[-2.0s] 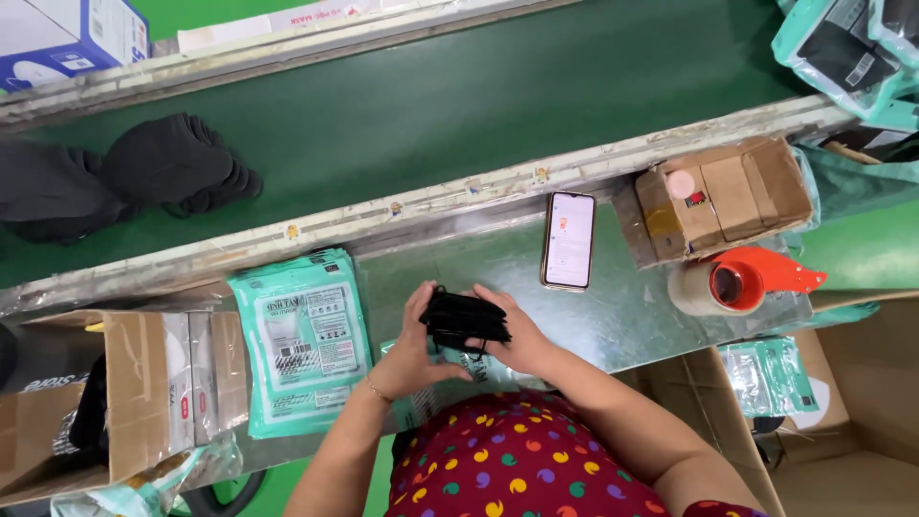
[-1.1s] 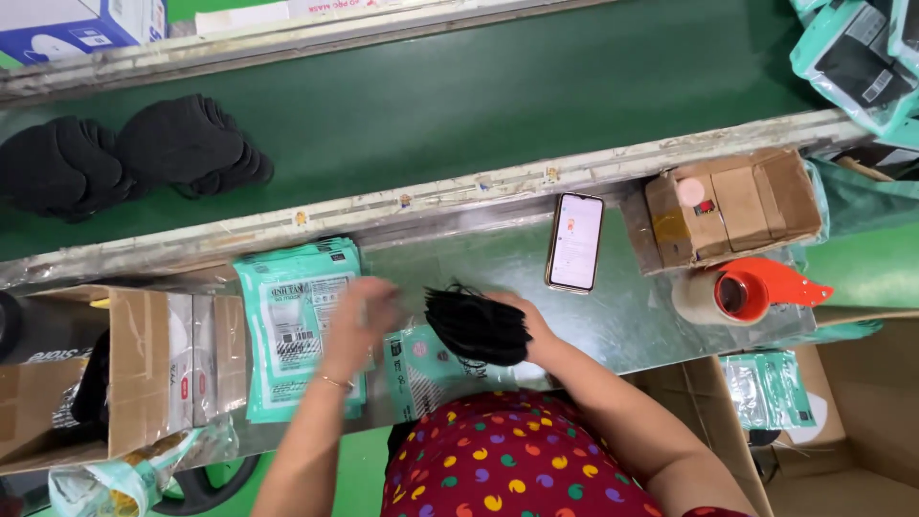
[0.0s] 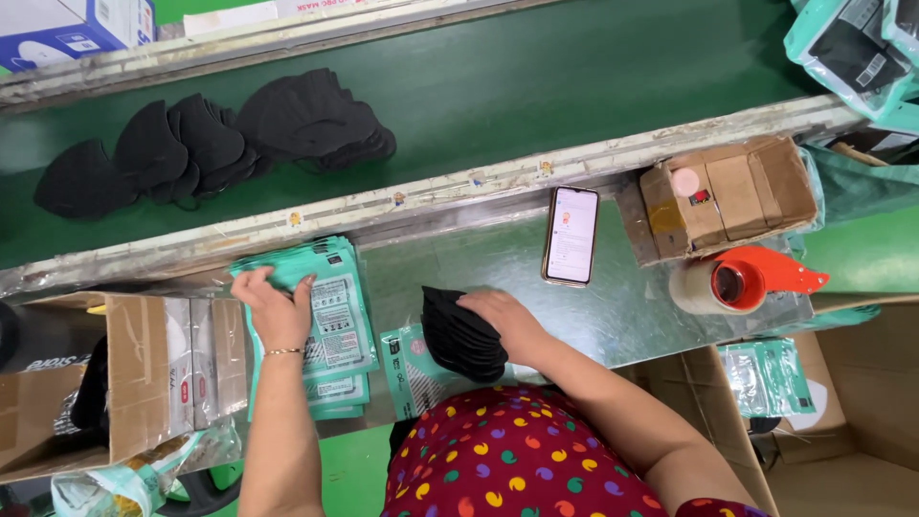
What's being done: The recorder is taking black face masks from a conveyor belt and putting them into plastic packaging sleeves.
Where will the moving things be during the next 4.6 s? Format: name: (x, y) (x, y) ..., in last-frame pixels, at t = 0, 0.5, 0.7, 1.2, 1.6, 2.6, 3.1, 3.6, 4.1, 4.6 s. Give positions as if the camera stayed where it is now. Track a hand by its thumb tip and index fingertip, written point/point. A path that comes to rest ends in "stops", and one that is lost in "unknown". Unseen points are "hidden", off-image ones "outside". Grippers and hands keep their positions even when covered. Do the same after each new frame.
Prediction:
stack of black face masks: (462, 335) (466, 330) (467, 331) (465, 324) (482, 290) (460, 337) (474, 302) (423, 341) (428, 358) (439, 362)
teal plastic packaging sleeve: (306, 312) (304, 312) (307, 311) (305, 313) (307, 313) (326, 317) (372, 327) (428, 366) (439, 360) (450, 360)
left hand: (310, 278)/(269, 269) (312, 279)/(291, 273) (314, 278)/(301, 277) (312, 281)/(298, 283) (316, 289)/(301, 291) (354, 313)/(355, 303) (438, 355)/(440, 339) (400, 309)/(403, 313) (425, 329)/(423, 318) (437, 325)/(437, 315)
right hand: (475, 337)/(462, 302) (473, 337)/(462, 300) (476, 331)/(463, 297) (473, 330)/(460, 297) (493, 294)/(489, 274) (460, 358)/(445, 299) (450, 342)/(441, 311) (447, 355)/(441, 343) (453, 334)/(454, 305) (447, 325)/(445, 319)

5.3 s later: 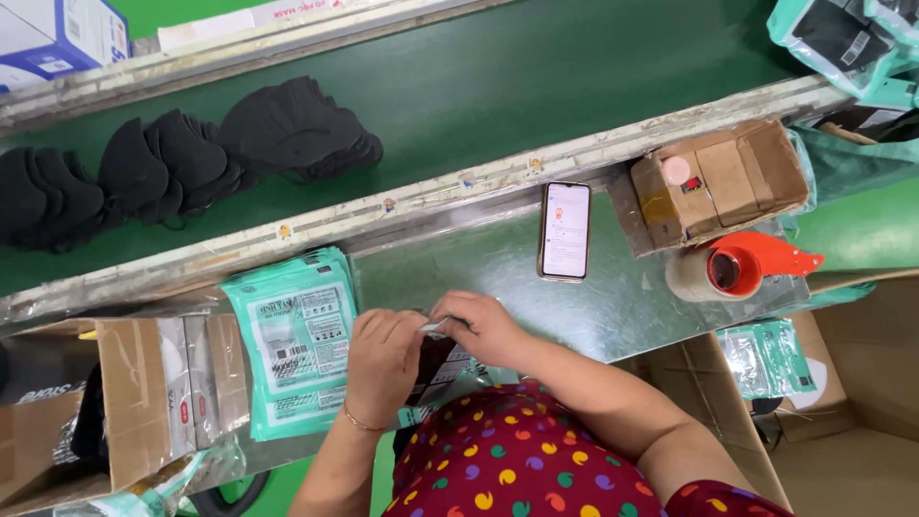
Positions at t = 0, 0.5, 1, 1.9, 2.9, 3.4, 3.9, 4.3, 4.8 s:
stack of black face masks: (435, 362) (431, 329) hidden hidden hidden hidden hidden hidden hidden
stack of black face masks: (299, 129) (299, 129) (436, 99) (474, 315) (462, 331) (464, 294) (450, 320) (469, 303) (448, 319)
teal plastic packaging sleeve: (442, 359) (442, 329) hidden hidden hidden hidden hidden hidden hidden
teal plastic packaging sleeve: (294, 335) (294, 335) (294, 335) (294, 335) (309, 326) (363, 329) (409, 328) (398, 339) (419, 351)
left hand: (420, 332)/(422, 321) (407, 306)/(398, 284) (478, 140)/(449, 83) (451, 353)/(435, 280) (315, 300)/(311, 294) (425, 350)/(438, 333) (402, 314)/(373, 260) (406, 308)/(398, 294) (408, 307)/(407, 308)
right hand: (440, 330)/(436, 320) (471, 309)/(471, 306) (490, 359)/(481, 347) (474, 317)/(485, 265) (470, 330)/(464, 312) (447, 329)/(440, 305) (457, 342)/(448, 327) (469, 338)/(453, 327) (462, 356)/(446, 329)

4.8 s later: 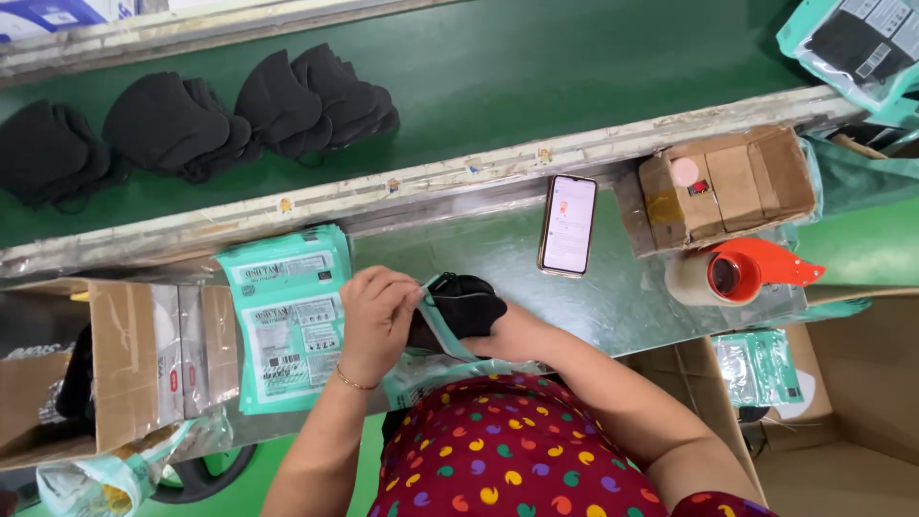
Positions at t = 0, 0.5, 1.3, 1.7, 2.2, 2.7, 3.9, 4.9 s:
stack of black face masks: (457, 310) (448, 348) (445, 343) (455, 344) (768, 110) hidden hidden hidden
stack of black face masks: (314, 101) (314, 101) (314, 101) (314, 101) (314, 101) (476, 68) (468, 310) (472, 303)
teal plastic packaging sleeve: (428, 342) (445, 337) (457, 336) (455, 344) (744, 111) hidden hidden hidden
left hand: (417, 295)/(416, 296) (440, 297)/(438, 300) (440, 307)/(437, 299) (448, 313)/(447, 308) (415, 163)/(395, 130) (479, 87)/(490, 67) (315, 263)/(302, 255) (308, 289)/(291, 282)
right hand: (465, 348)/(451, 320) (500, 303)/(497, 299) (480, 334)/(471, 291) (474, 319)/(477, 310) (694, 223)/(679, 221) (529, 316)/(534, 282) (465, 315)/(455, 289) (469, 321)/(465, 301)

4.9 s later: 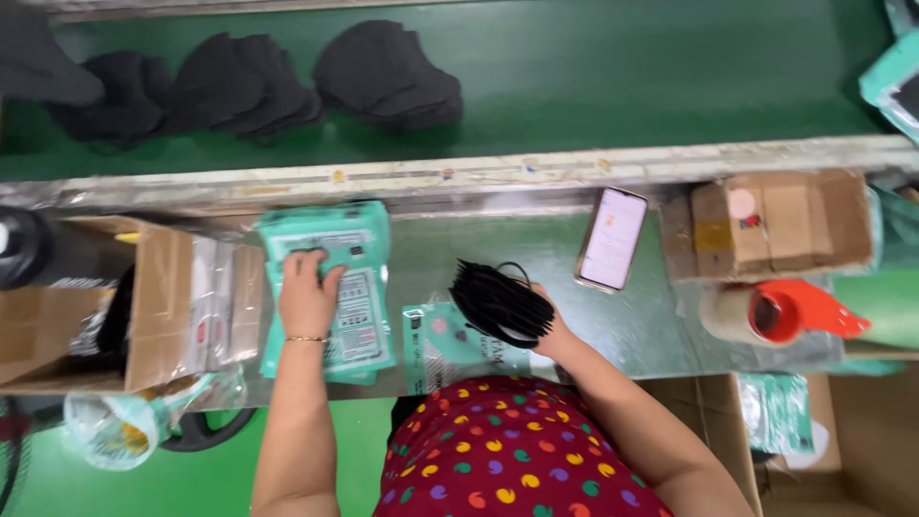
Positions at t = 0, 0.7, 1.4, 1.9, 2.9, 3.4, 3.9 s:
stack of black face masks: (501, 303) (492, 293) (466, 300) (459, 323) (492, 342) hidden hidden
stack of black face masks: (385, 75) (385, 75) (385, 75) (385, 75) (385, 75) (418, 65) (505, 312)
teal plastic packaging sleeve: (330, 292) (420, 282) (458, 345) (465, 325) (503, 338) hidden hidden
left hand: (340, 267)/(324, 258) (416, 317)/(425, 293) (436, 291)/(437, 290) (421, 278)/(421, 280) (489, 293)/(488, 291) (434, 93)/(441, 64) (481, 332)/(467, 264)
right hand: (495, 321)/(494, 300) (479, 317)/(469, 290) (475, 336)/(479, 324) (482, 340)/(484, 332) (517, 323)/(520, 317) (673, 273)/(666, 267) (513, 343)/(517, 286)

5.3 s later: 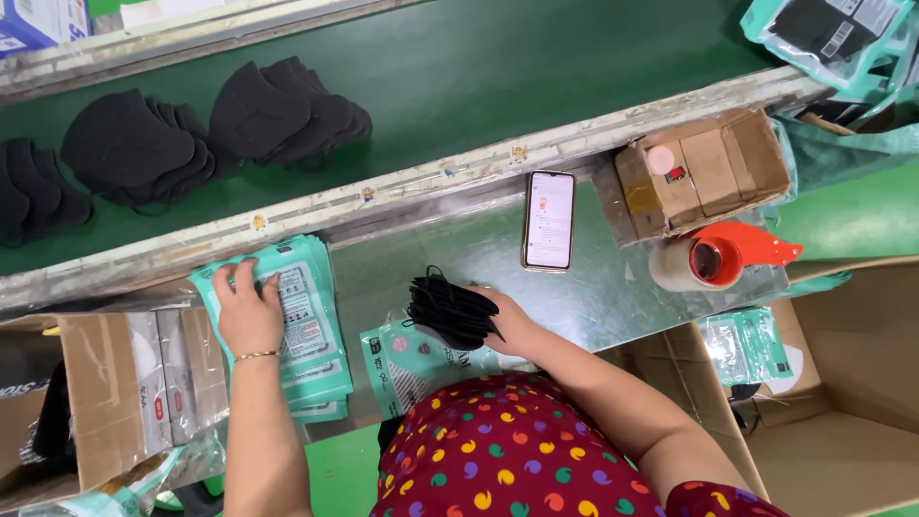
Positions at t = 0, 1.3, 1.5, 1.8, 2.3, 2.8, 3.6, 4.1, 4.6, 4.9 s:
stack of black face masks: (454, 310) (450, 302) (449, 273) (450, 272) (444, 287) (426, 306) (398, 331) (414, 356) (418, 357) (420, 333)
teal plastic packaging sleeve: (277, 325) (280, 323) (345, 298) (352, 306) (359, 311) (387, 348) (400, 344) (421, 359) (427, 358) (424, 338)
left hand: (276, 278)/(254, 263) (305, 296)/(304, 288) (379, 330)/(388, 322) (384, 329)/(399, 313) (405, 334)/(413, 323) (369, 299)/(370, 298) (386, 305)/(377, 292) (411, 327)/(411, 318) (405, 326)/(404, 317) (407, 302)/(404, 295)
right hand: (474, 328)/(455, 295) (456, 328)/(451, 297) (437, 314)/(430, 293) (441, 301)/(443, 284) (428, 325)/(416, 300) (427, 349)/(409, 316) (429, 334)/(420, 307) (428, 323)/(422, 313) (430, 326)/(430, 313) (470, 309)/(471, 303)

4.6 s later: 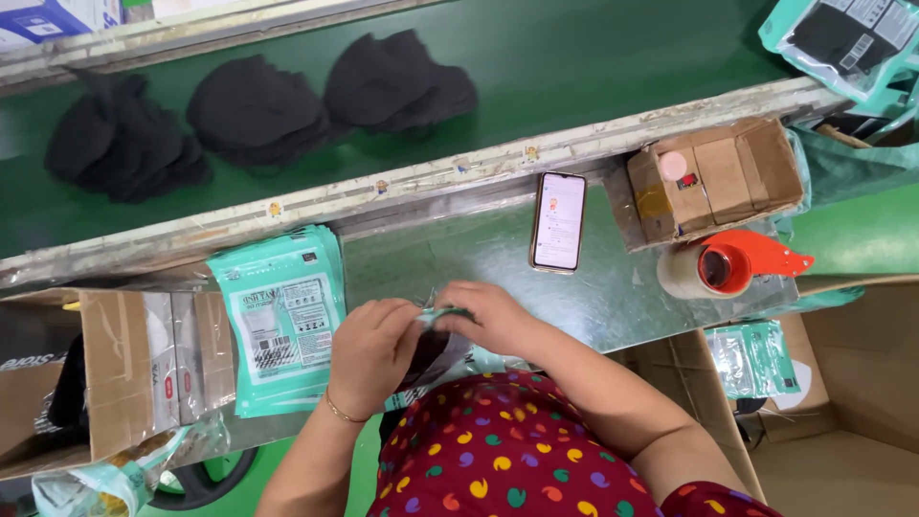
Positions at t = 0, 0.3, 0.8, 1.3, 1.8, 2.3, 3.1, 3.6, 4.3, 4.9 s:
stack of black face masks: (431, 352) (436, 328) hidden hidden hidden hidden hidden hidden hidden hidden
stack of black face masks: (398, 83) (398, 83) (441, 70) (509, 282) (427, 330) (441, 295) (453, 304) (454, 306) (445, 299) (431, 328)
teal plastic packaging sleeve: (442, 349) (449, 327) hidden hidden hidden hidden hidden hidden hidden hidden
teal plastic packaging sleeve: (281, 319) (281, 319) (281, 319) (281, 319) (281, 319) (283, 329) (284, 321) (283, 320) (369, 301) (406, 357)
left hand: (418, 322)/(418, 313) (420, 298)/(418, 291) (494, 118)/(461, 60) (457, 348)/(469, 300) (437, 340)/(429, 284) (286, 278)/(249, 268) (289, 290)/(271, 284) (290, 292)/(269, 283) (377, 339)/(382, 315) (375, 313)/(380, 311)
right hand: (441, 324)/(442, 312) (481, 310)/(482, 303) (538, 296)/(531, 288) (486, 319)/(476, 275) (458, 326)/(441, 289) (478, 298)/(459, 282) (468, 313)/(458, 282) (469, 311)/(457, 280) (437, 330)/(421, 312) (434, 356)/(413, 337)

